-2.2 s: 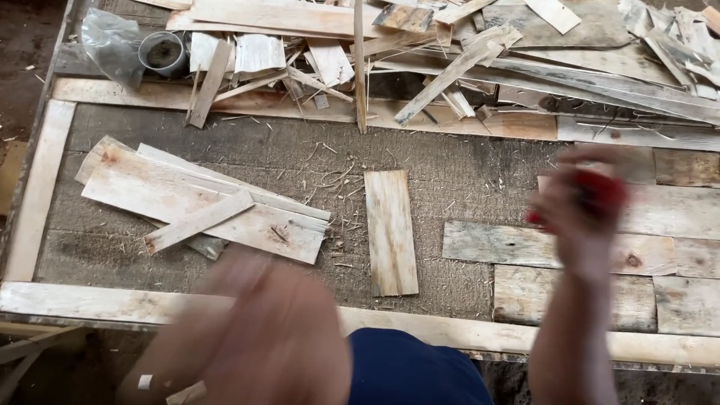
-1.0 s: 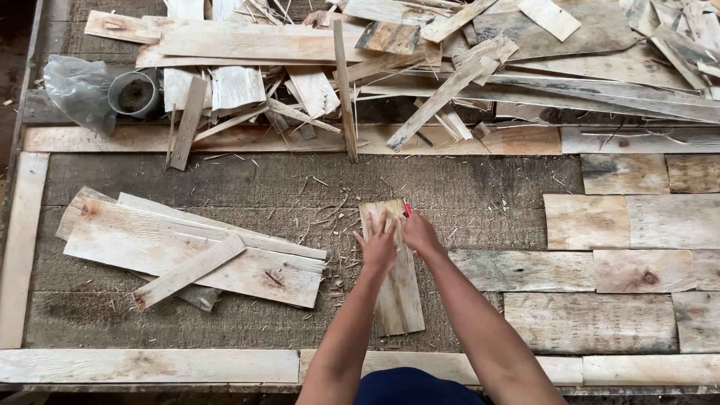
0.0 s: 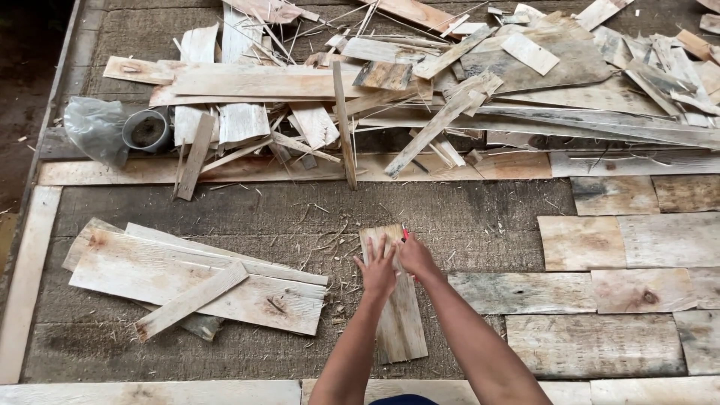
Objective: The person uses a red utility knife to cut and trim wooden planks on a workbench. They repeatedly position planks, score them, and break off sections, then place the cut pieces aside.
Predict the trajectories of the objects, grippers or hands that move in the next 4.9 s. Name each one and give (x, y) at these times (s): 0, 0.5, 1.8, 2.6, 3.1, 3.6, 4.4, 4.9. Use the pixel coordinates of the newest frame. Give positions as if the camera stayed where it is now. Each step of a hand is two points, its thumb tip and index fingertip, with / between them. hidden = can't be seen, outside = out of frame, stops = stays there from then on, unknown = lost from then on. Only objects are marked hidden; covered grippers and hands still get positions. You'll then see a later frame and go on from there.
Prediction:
red utility knife: (406, 240) (406, 238) (408, 238) (433, 288) (506, 290) (589, 293) (443, 327) (441, 320)
short stained wooden plank: (394, 294) (394, 294) (396, 295) (398, 296) (468, 304) (477, 271) (402, 284) (397, 288)
left hand: (400, 274)/(396, 245) (401, 274)/(395, 246) (401, 276)/(396, 254) (378, 288)/(376, 269) (428, 333)/(442, 324) (445, 309)/(438, 297) (389, 342)/(405, 329) (382, 312)/(385, 295)
right hand: (393, 246)/(407, 245) (395, 247)/(405, 246) (397, 247)/(409, 246) (418, 284)/(420, 287) (494, 278)/(493, 282) (569, 287)/(569, 284) (424, 329)/(429, 325) (424, 324)/(427, 327)

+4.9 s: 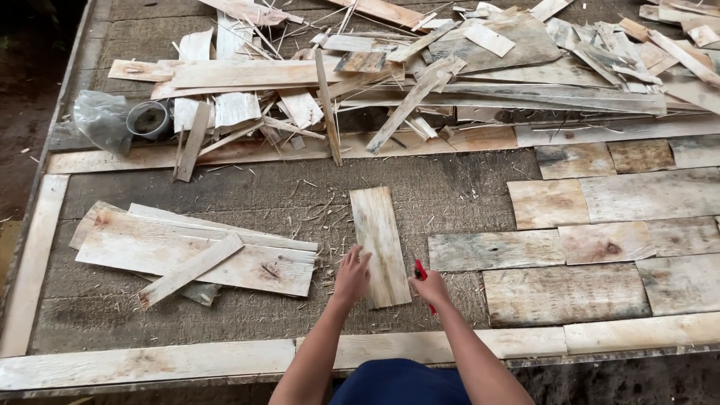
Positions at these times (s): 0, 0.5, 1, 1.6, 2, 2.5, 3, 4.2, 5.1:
red utility knife: (423, 278) (414, 235) (392, 190) (392, 190) (390, 193) (390, 190) (392, 189) (392, 200) (394, 206)
left hand: (367, 271)/(370, 256) (386, 249)/(386, 224) stops
right hand: (407, 282)/(411, 287) (398, 233)/(404, 238) (381, 195)/(392, 198) (381, 197)/(392, 200) (381, 200)/(391, 203) (379, 197)/(389, 200) (381, 198)/(391, 201) (384, 206)/(391, 214) (384, 216)/(390, 223)

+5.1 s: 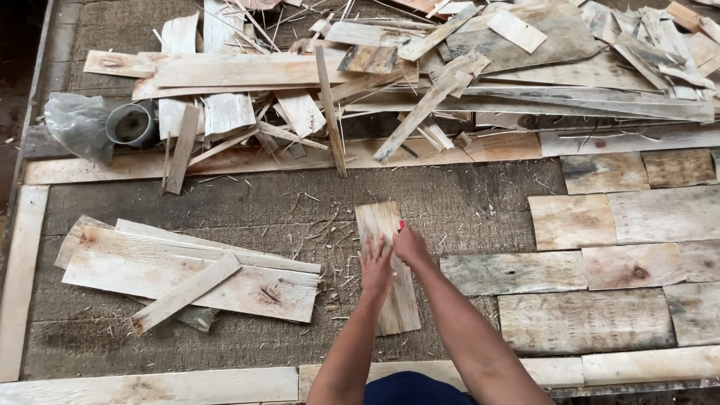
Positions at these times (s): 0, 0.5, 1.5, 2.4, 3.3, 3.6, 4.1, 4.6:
red utility knife: (403, 228) (404, 237) (410, 259) (411, 271) (411, 283) (413, 293) (416, 307) (416, 312)
left hand: (396, 276)/(394, 246) (396, 276)/(395, 247) (392, 277)/(396, 252) (398, 294)/(396, 261) (396, 310)/(398, 282) (397, 311)/(400, 282) (396, 311)/(400, 283) (403, 325)/(403, 292)
right hand: (392, 241)/(399, 246) (392, 250)/(400, 255) (397, 270)/(406, 274) (400, 282)/(409, 282) (399, 299)/(409, 300) (405, 306)/(413, 306) (405, 319)/(416, 320) (403, 325)/(416, 327)

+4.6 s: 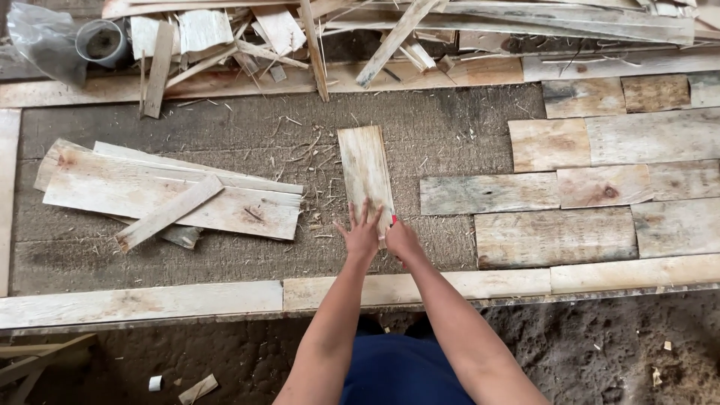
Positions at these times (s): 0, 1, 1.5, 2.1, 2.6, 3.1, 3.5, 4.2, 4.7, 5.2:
red utility knife: (394, 223) (396, 238) (397, 253) (412, 247) (408, 233) (375, 244) (414, 231) (405, 228) (398, 212) (402, 202)
short stained wooden plank: (367, 188) (368, 189) (367, 189) (368, 191) (369, 194) (369, 194) (369, 194) (367, 195) (360, 185) (345, 164)
thin wood sliver: hidden hidden (397, 192) (397, 192) (397, 192) (356, 190) (215, 182) (211, 191) stops
left hand: (382, 238)/(382, 208) (382, 238)/(380, 208) (380, 239)/(378, 208) (378, 243)/(375, 217) (346, 249)/(351, 241) (363, 230)/(363, 223) (257, 216)/(243, 204) (342, 236)/(351, 223) (331, 210)/(333, 186) (330, 154)/(324, 148)
right hand: (380, 233)/(393, 238) (388, 246)/(398, 248) (388, 260)/(398, 262) (406, 251)/(407, 257) (398, 245)/(404, 248) (356, 252)/(366, 254) (397, 235)/(407, 236) (387, 234)/(394, 234) (381, 213)/(388, 213) (378, 203)/(389, 201)

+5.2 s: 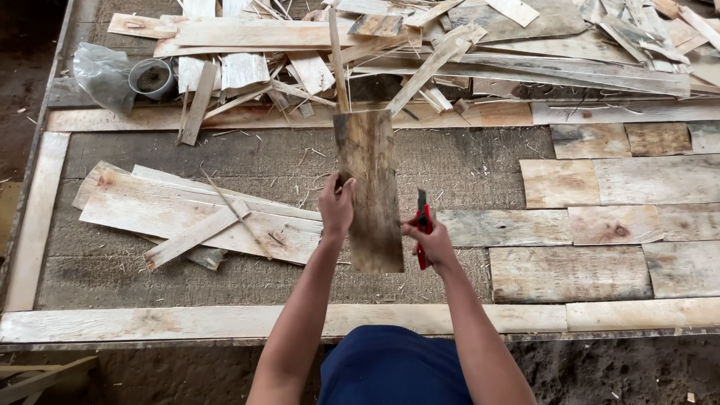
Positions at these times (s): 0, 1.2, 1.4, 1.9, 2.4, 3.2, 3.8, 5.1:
red utility knife: (423, 228) (414, 237) (417, 234) (404, 201) (393, 183) (391, 194) (394, 215) (397, 236)
short stained wooden plank: (370, 191) (379, 218) stops
left hand: (356, 182)/(349, 176) (374, 237)/(361, 211) (373, 231)/(359, 208) (381, 228)/(379, 200) (382, 229)/(376, 200) (384, 228)/(377, 199) (378, 229)/(377, 200) (382, 245)/(383, 214)
right hand: (400, 228)/(410, 227) (397, 242)/(404, 239) (405, 238)/(408, 238) (395, 193)/(398, 203) (380, 182)/(390, 189) (376, 194)/(387, 199) (380, 215)/(388, 222) (385, 235)/(391, 243)

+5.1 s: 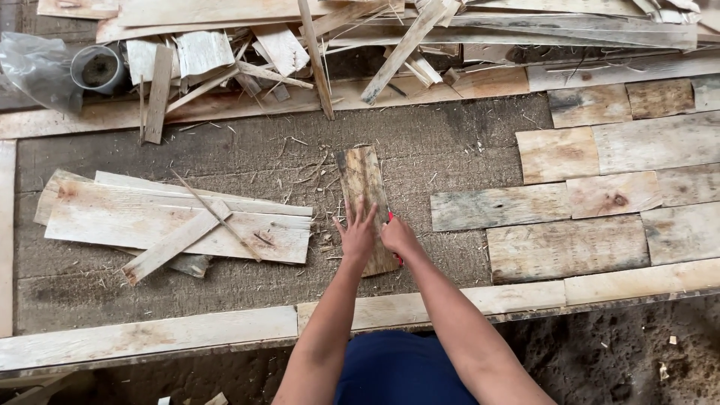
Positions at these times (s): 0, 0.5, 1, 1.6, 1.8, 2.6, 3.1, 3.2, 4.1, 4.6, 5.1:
red utility knife: (393, 228) (395, 239) (397, 248) (400, 257) (400, 262) (404, 282) (413, 300) (417, 284) (386, 250) (409, 255) (472, 227)
short stained wooden plank: (368, 210) (366, 209) (366, 209) (367, 211) (366, 211) (369, 212) (372, 215) (372, 219) (368, 217) (372, 215) (415, 204)
thin wood sliver: hidden hidden hidden hidden hidden hidden (401, 221) (401, 221) (354, 220) (274, 243) (274, 243)
left hand: (377, 238)/(376, 206) (378, 243)/(378, 214) (384, 242)/(379, 214) (379, 250)/(381, 222) (383, 253)/(381, 223) (385, 253)/(381, 223) (383, 248)/(376, 219) (373, 251)/(365, 227) (358, 269)/(358, 259) (361, 264)/(357, 253) (344, 221)/(330, 211)
right hand: (380, 229)/(387, 236) (380, 239)/(388, 245) (382, 249)/(390, 252) (385, 257)/(395, 259) (387, 263)/(395, 266) (394, 281)/(401, 284) (403, 298)/(406, 302) (410, 289)/(413, 290) (368, 260)/(376, 258) (390, 266)/(399, 263) (455, 245)/(461, 243)

